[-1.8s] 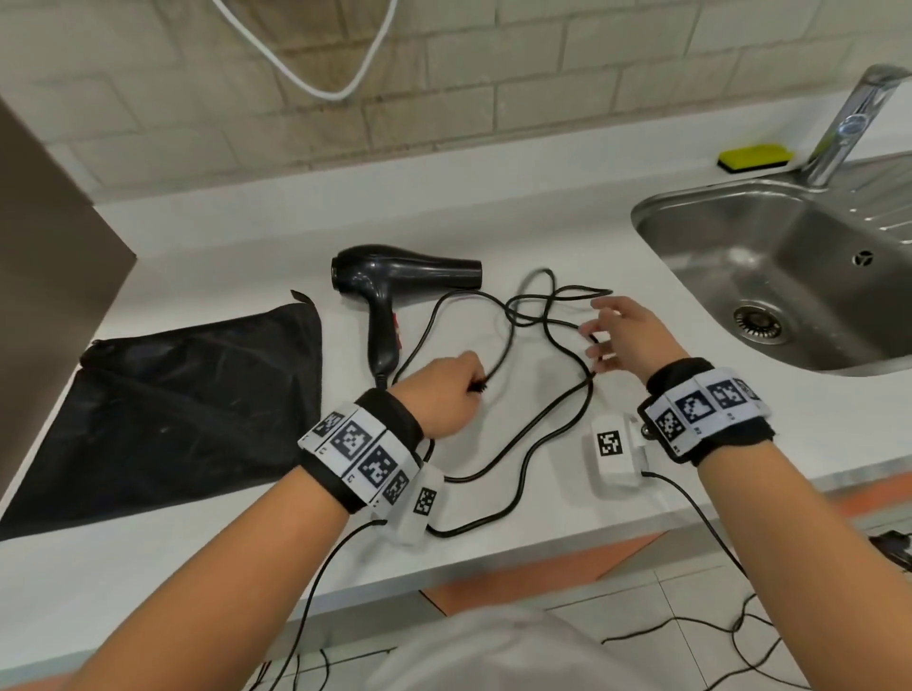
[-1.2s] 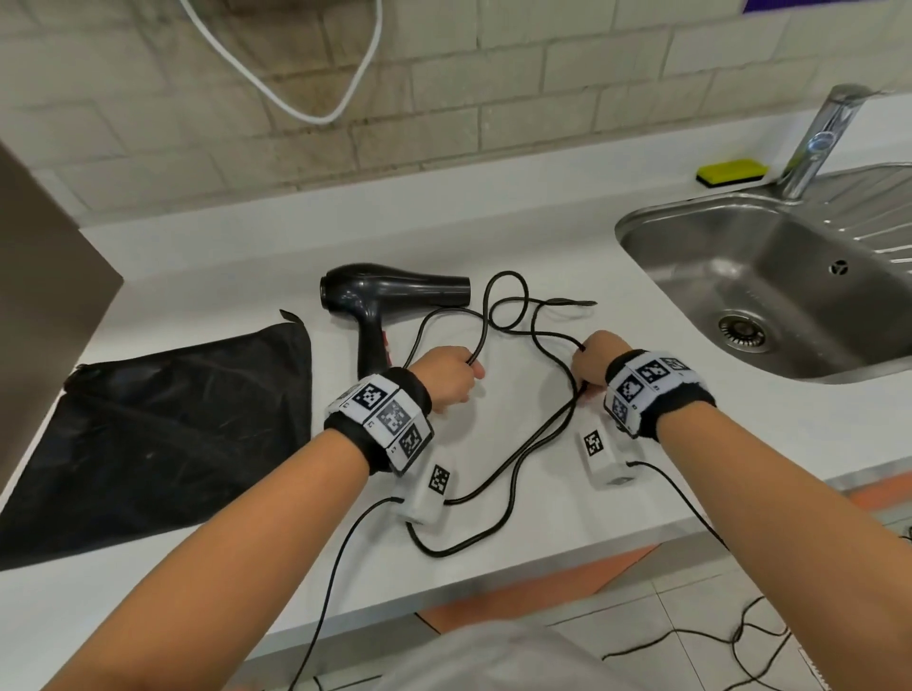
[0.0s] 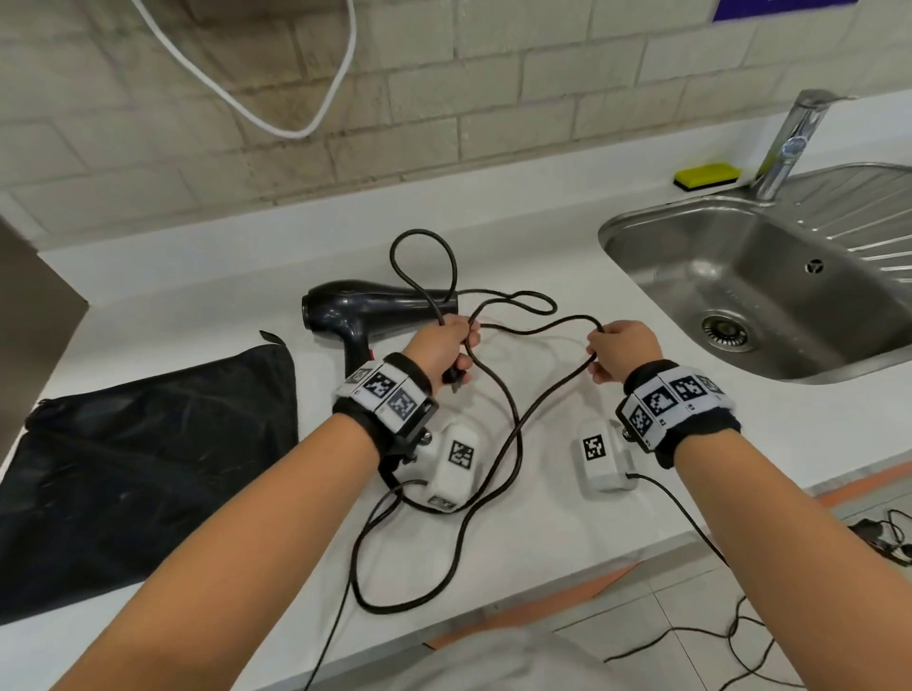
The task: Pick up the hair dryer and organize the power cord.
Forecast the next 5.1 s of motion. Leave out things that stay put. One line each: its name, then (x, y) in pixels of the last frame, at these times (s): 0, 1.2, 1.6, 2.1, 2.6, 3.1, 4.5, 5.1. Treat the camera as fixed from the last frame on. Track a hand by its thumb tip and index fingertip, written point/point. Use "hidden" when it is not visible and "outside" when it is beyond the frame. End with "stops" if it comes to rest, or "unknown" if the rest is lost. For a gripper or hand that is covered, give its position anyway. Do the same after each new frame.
black power cord with plug: (502, 382) (505, 361) (508, 376) (538, 377) (488, 339) (474, 355) (498, 291) (502, 284)
left hand: (461, 324)/(477, 328) (492, 337)/(516, 369) (501, 373)/(499, 402) (477, 339)/(456, 360) (497, 326)/(511, 354) (501, 499)/(485, 455) (433, 323)/(428, 334) (411, 391)/(397, 411)
right hand: (597, 340)/(587, 345) (550, 353)/(542, 348) (520, 361)/(519, 366) (572, 333)/(570, 345) (523, 284)/(509, 293) (512, 286)/(511, 298) (539, 290)/(547, 236) (472, 313)/(458, 312)

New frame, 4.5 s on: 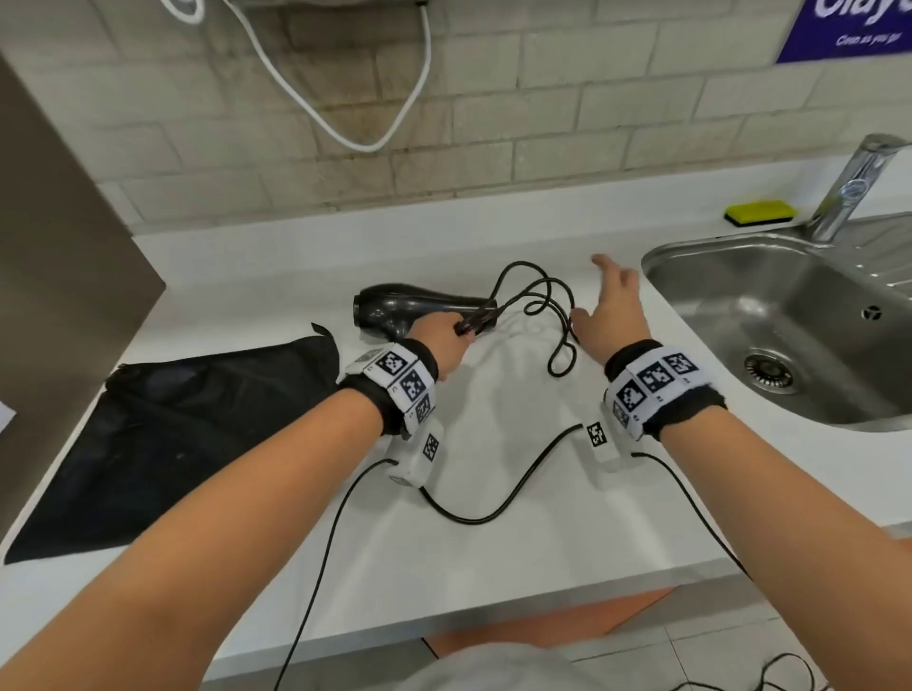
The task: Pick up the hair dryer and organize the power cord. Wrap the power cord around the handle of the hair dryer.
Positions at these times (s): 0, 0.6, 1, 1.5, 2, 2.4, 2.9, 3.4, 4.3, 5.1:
black hair dryer: (406, 306) (406, 306) (406, 306) (406, 306) (406, 306) (406, 309) (397, 301) (426, 349) (429, 364) (419, 340)
black power cord with plug: (539, 305) (543, 299) (562, 318) (562, 328) (574, 326) (581, 335) (588, 345) (578, 313) (503, 297) (478, 257)
left hand: (474, 329)/(467, 340) (446, 391)/(431, 408) (461, 392)/(456, 401) (401, 400)/(400, 371) (423, 380)/(426, 382) (398, 399)/(430, 379) (439, 369)/(449, 340) (452, 306)/(457, 290) (435, 212)/(415, 244) (371, 149)/(388, 179)
right hand: (579, 308)/(591, 257) (511, 323)/(498, 321) (532, 381)/(522, 355) (478, 401)/(452, 383) (518, 362)/(509, 365) (457, 401)/(462, 402) (471, 416)/(470, 411) (483, 278)/(478, 286) (506, 253)/(492, 255) (477, 279)/(478, 272)

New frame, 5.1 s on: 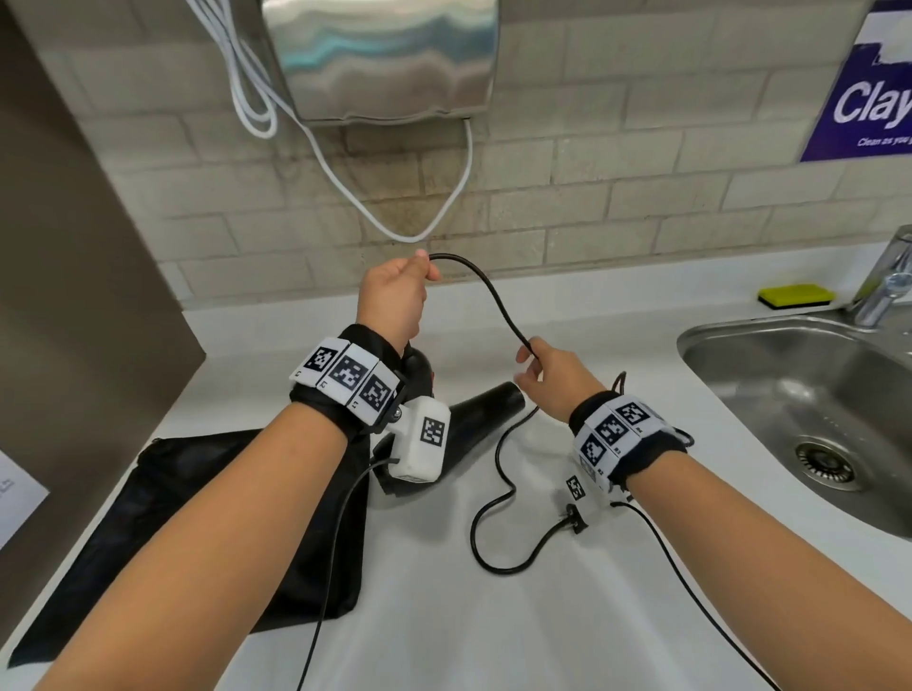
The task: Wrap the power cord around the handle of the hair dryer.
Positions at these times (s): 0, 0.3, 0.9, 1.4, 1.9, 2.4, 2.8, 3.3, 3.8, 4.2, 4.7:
black hair dryer: (456, 430) (443, 404) (409, 457) (408, 451) (452, 435) (455, 440) stops
black power cord with plug: (520, 349) (490, 375) (492, 457) (491, 434) (486, 467) (476, 312) (477, 309) (481, 338) (480, 327) (483, 325) (485, 347)
left hand: (421, 250)/(436, 278) (395, 255)/(419, 275) (416, 266)/(427, 264) (421, 266)/(418, 247) (451, 235)/(497, 296) (459, 254)/(503, 295) (450, 239)/(486, 304) (472, 261)/(488, 297) (465, 264)/(483, 302) (483, 267)/(495, 315) (490, 263)/(481, 313)
right hand: (516, 369)/(517, 360) (485, 393)/(480, 384) (460, 406)/(449, 392) (488, 369)/(466, 364) (449, 282)/(453, 274) (478, 270)/(479, 283) (457, 291)/(464, 273) (479, 275)/(485, 276) (474, 275)/(474, 272) (489, 265)/(492, 276) (486, 271)/(482, 282)

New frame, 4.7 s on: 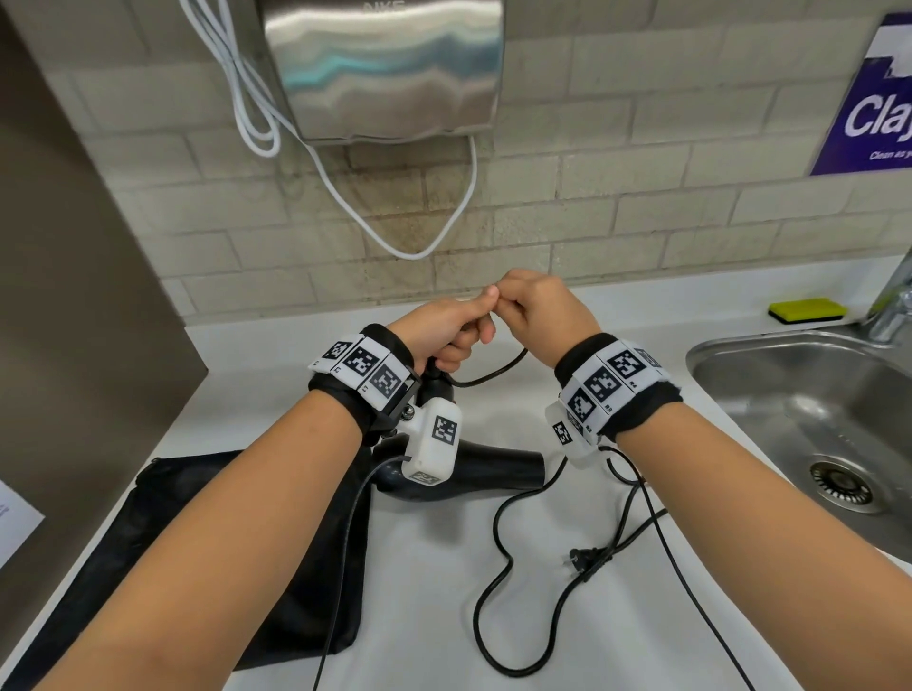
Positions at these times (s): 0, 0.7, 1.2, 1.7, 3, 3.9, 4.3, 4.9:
black hair dryer: (462, 467) (454, 474) (451, 472) (452, 473) (443, 470) (441, 453) (444, 467) (448, 466)
black power cord with plug: (490, 370) (484, 344) (475, 329) (477, 317) (468, 373) (450, 335) (445, 317) (472, 340)
left hand: (495, 285)/(486, 336) (473, 275)/(503, 324) (460, 283)/(496, 287) (456, 268)/(482, 260) (424, 249)/(429, 248) (442, 253)/(457, 253) (453, 253)/(493, 324) (452, 290)/(482, 316)
right hand: (491, 292)/(487, 302) (508, 298)/(506, 324) (522, 329)/(513, 352) (524, 348)/(519, 353) (518, 390)/(498, 385) (474, 325)/(452, 319) (455, 286)/(445, 260) (494, 309)/(480, 298)

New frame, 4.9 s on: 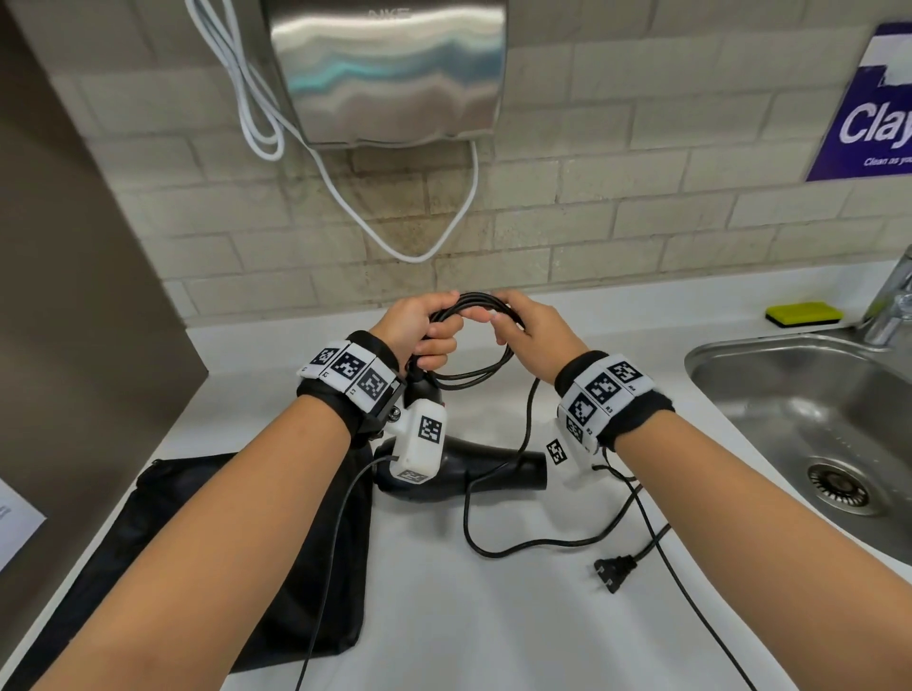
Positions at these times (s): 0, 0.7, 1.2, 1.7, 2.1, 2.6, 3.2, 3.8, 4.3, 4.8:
black hair dryer: (450, 467) (448, 472) (442, 465) (442, 464) (430, 466) (436, 461) (446, 460) (444, 466) (452, 473) (442, 464)
black power cord with plug: (475, 342) (476, 342) (462, 322) (453, 320) (440, 311) (437, 316) (455, 309) (451, 332) (478, 344) (467, 344)
left hand: (455, 292)/(485, 318) (467, 289)/(488, 325) (424, 267)/(464, 286) (417, 267)/(456, 276) (407, 267)/(440, 268) (413, 272)/(440, 275) (463, 279)/(466, 278) (471, 291)/(486, 323) (467, 287)/(476, 339) (439, 291)/(464, 320)
right hand: (496, 311)/(482, 301) (494, 299)/(473, 296) (519, 321)/(508, 343) (465, 385)/(458, 375) (443, 427)/(455, 371) (453, 436)/(463, 374) (460, 365)/(447, 344) (443, 328)/(446, 323) (481, 298)/(475, 312) (493, 309)/(476, 311)

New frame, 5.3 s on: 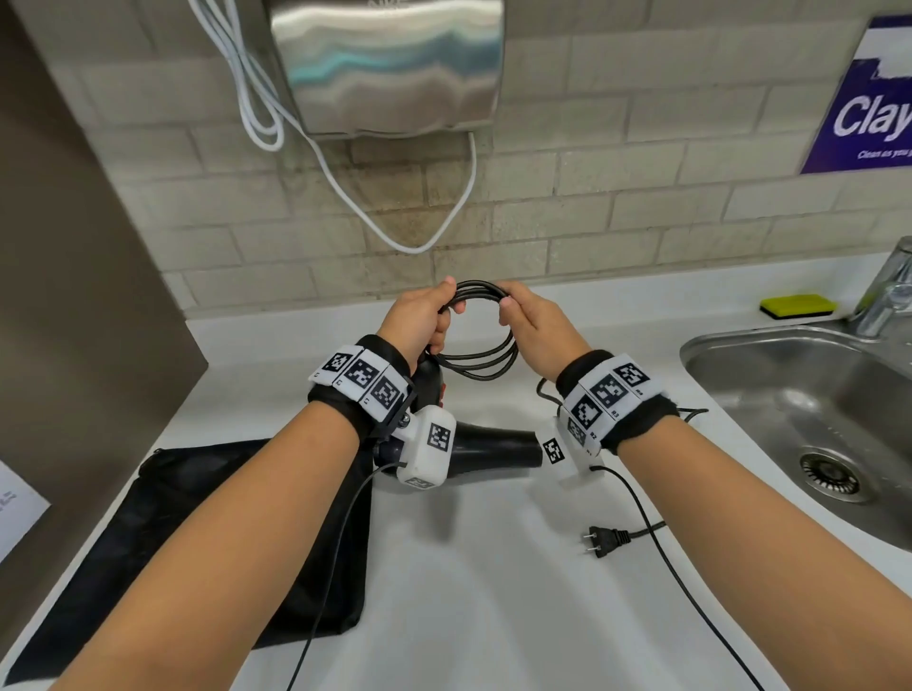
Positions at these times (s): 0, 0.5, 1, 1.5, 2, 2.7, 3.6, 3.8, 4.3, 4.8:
black hair dryer: (462, 447) (473, 469) (488, 480) (486, 484) (485, 485) (480, 486) (472, 480) (471, 478) (470, 478) (464, 474)
black power cord with plug: (477, 331) (490, 339) (507, 356) (513, 368) (515, 368) (500, 340) (510, 371) (509, 368) stops
left hand: (451, 275)/(459, 311) (465, 284)/(471, 322) (483, 296)/(491, 335) (491, 303)/(495, 347) (490, 301)/(497, 347) (506, 315)/(499, 342) (514, 337)/(504, 354) (511, 333)/(506, 350) (505, 332)/(497, 351) (506, 332)/(500, 337)
right hand: (503, 297)/(483, 290) (520, 310)/(497, 297) (544, 360)/(543, 317) (620, 533)/(610, 514) (539, 475)/(525, 453) (504, 349)/(494, 336) (503, 313)/(500, 316) (507, 313)/(503, 309) (507, 296)/(525, 318) (511, 306)/(495, 319)

